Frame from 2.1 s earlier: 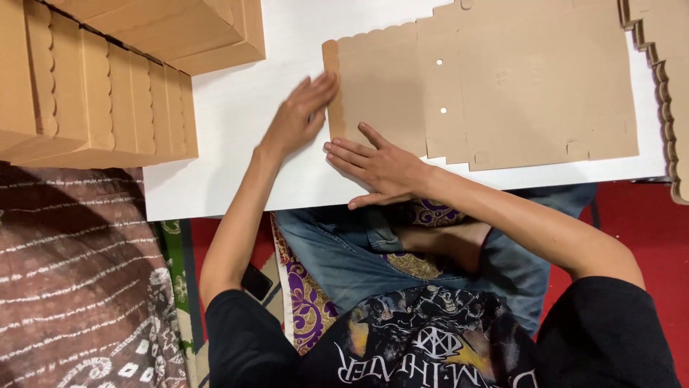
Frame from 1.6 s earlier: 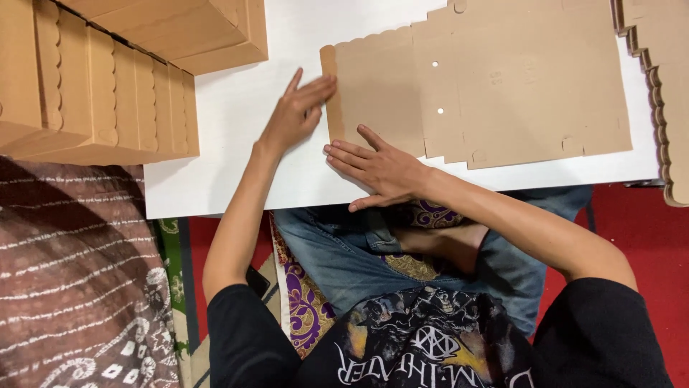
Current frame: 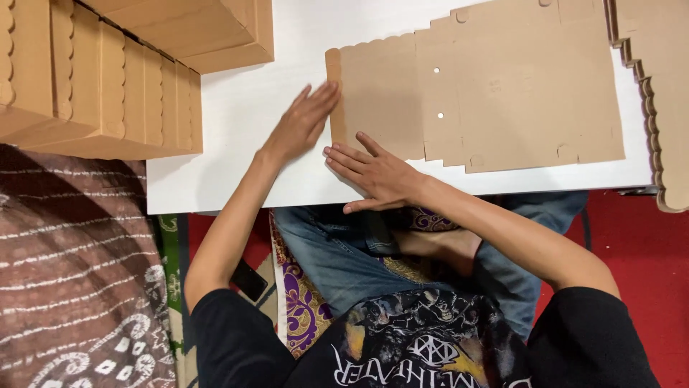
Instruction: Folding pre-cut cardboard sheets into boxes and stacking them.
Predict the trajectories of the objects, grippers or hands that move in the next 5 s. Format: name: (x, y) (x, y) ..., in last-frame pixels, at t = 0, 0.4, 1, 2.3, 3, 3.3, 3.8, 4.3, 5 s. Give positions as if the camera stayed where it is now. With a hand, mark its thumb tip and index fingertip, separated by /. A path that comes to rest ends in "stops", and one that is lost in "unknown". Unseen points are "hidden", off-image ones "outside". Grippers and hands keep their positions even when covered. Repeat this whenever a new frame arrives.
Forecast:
flat pre-cut brown cardboard sheet: (478, 91) (478, 90) (474, 91) (471, 89) (467, 89) stops
left hand: (324, 114)/(342, 93) (319, 129)/(342, 114) (320, 74)/(332, 48) (318, 148)/(343, 130) (314, 82)/(331, 47) (315, 74)/(329, 43) (314, 82)/(333, 52) (325, 142)/(347, 128) (316, 79)/(337, 56)
right hand: (344, 212)/(326, 161) (343, 218)/(326, 163) (334, 179)/(318, 126) (341, 209)/(326, 158) (338, 196)/(319, 145) (325, 137)/(317, 83) (337, 204)/(320, 147) (340, 214)/(327, 162) (341, 210)/(324, 158)

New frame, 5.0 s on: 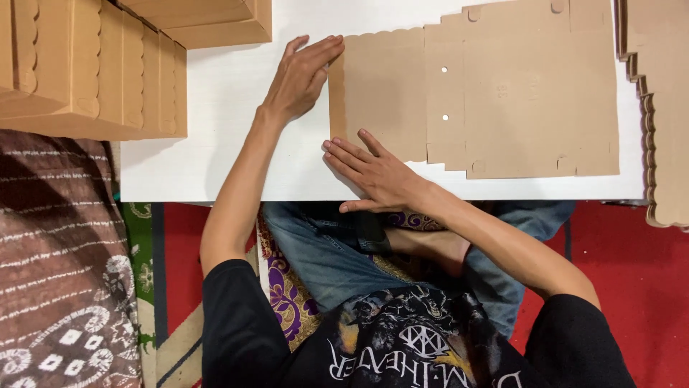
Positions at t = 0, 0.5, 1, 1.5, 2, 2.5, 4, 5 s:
left hand: (318, 66)/(343, 43) (321, 57)/(335, 25) (316, 62)/(340, 33) (320, 135)/(346, 120) (317, 62)/(341, 56) (313, 61)/(340, 43) (316, 90)/(340, 84) (317, 52)/(333, 27)
right hand: (340, 209)/(324, 153) (328, 123)/(319, 64) (342, 209)/(320, 153) (341, 211)/(325, 155) (344, 209)/(324, 154) (327, 127)/(320, 69) (344, 215)/(326, 157) (324, 116)/(318, 62)

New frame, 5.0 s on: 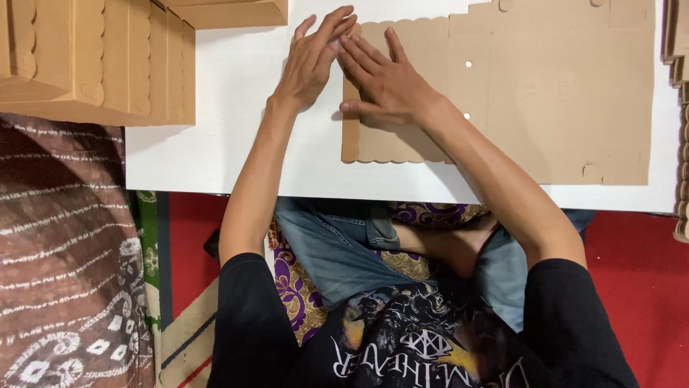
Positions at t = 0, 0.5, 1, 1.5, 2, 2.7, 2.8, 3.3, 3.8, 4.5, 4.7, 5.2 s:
left hand: (337, 40)/(355, 12) (333, 46)/(352, 18) (340, 63)/(361, 41) (341, 94)/(355, 71) (334, 141)/(358, 132) (330, 51)/(358, 41) (330, 54)/(358, 42) (330, 49)/(360, 40) (331, 53)/(360, 40) (329, 100)/(359, 87) (336, 75)/(362, 62) (340, 62)/(361, 38)
right hand: (341, 110)/(336, 49) (346, 192)/(334, 123) (351, 183)/(340, 121) (353, 208)/(334, 143) (353, 218)/(339, 160) (355, 215)/(339, 157) (353, 203)/(337, 144) (341, 127)/(336, 64) (348, 210)/(335, 148) (348, 209)/(336, 148) (349, 209)/(336, 148) (343, 168)/(335, 103)

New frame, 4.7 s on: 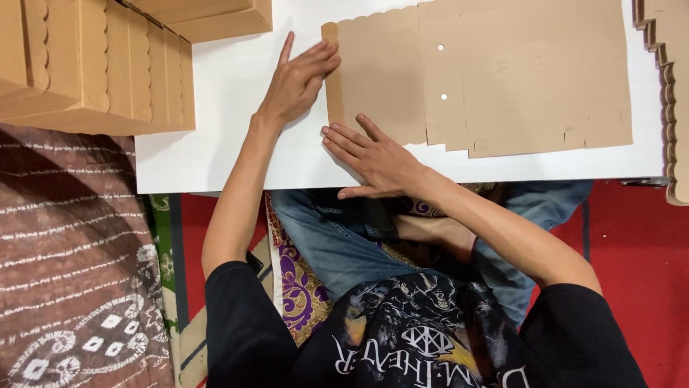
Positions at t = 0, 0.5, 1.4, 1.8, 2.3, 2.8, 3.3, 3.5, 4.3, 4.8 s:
left hand: (317, 73)/(341, 60) (318, 60)/(337, 37) (324, 72)/(339, 42) (330, 120)/(345, 104) (317, 50)/(336, 39) (315, 43)/(336, 30) (320, 54)/(338, 35) (325, 87)/(341, 64) (322, 52)/(339, 35) (327, 43)/(341, 30)
right hand: (338, 197)/(323, 141) (328, 158)/(319, 100) (340, 200)/(323, 144) (338, 201)/(324, 147) (340, 194)/(323, 141) (319, 119)/(317, 56) (336, 197)/(322, 137) (337, 194)/(323, 137) (338, 194)/(323, 139) (323, 124)/(316, 66)

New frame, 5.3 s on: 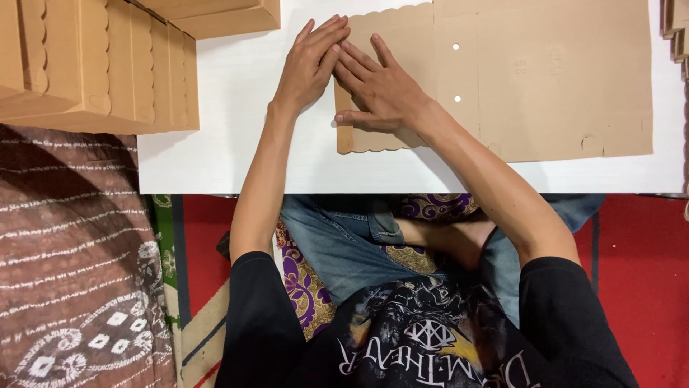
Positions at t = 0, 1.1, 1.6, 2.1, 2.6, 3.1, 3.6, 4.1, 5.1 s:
left hand: (336, 44)/(350, 30) (332, 69)/(350, 51) (326, 107)/(353, 86) (321, 54)/(349, 31) (323, 49)/(347, 33) (324, 47)/(347, 29) (323, 47)/(347, 32) (323, 45)/(348, 30) (322, 96)/(347, 81)
right hand: (332, 122)/(327, 56) (346, 197)/(329, 140) (346, 198)/(330, 140) (347, 196)/(330, 139) (331, 134)/(324, 72) (342, 180)/(325, 115) (339, 161)/(322, 101) (336, 164)/(321, 99) (351, 204)/(331, 148)

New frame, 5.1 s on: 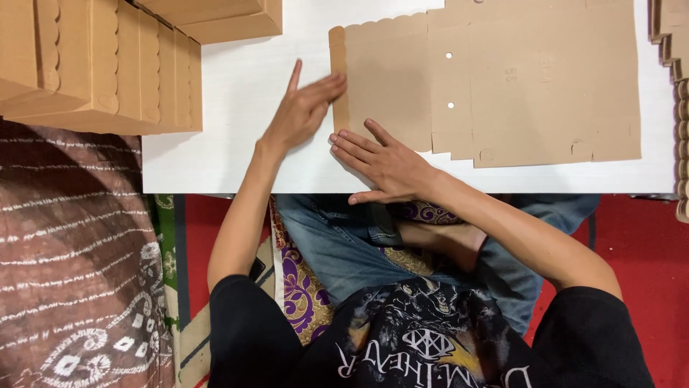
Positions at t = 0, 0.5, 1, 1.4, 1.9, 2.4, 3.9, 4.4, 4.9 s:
left hand: (323, 99)/(347, 85) (321, 51)/(346, 38) (319, 50)/(345, 36) (320, 50)/(345, 36) (324, 122)/(349, 106) (321, 81)/(348, 65) (324, 50)/(343, 26) (334, 87)/(349, 68) (326, 86)/(346, 71)
right hand: (349, 203)/(331, 149) (346, 190)/(329, 135) (331, 133)/(324, 68) (344, 205)/(325, 144) (344, 204)/(328, 150) (345, 206)/(327, 152) (324, 165)/(319, 97) (334, 196)/(325, 139) (334, 196)/(326, 139)

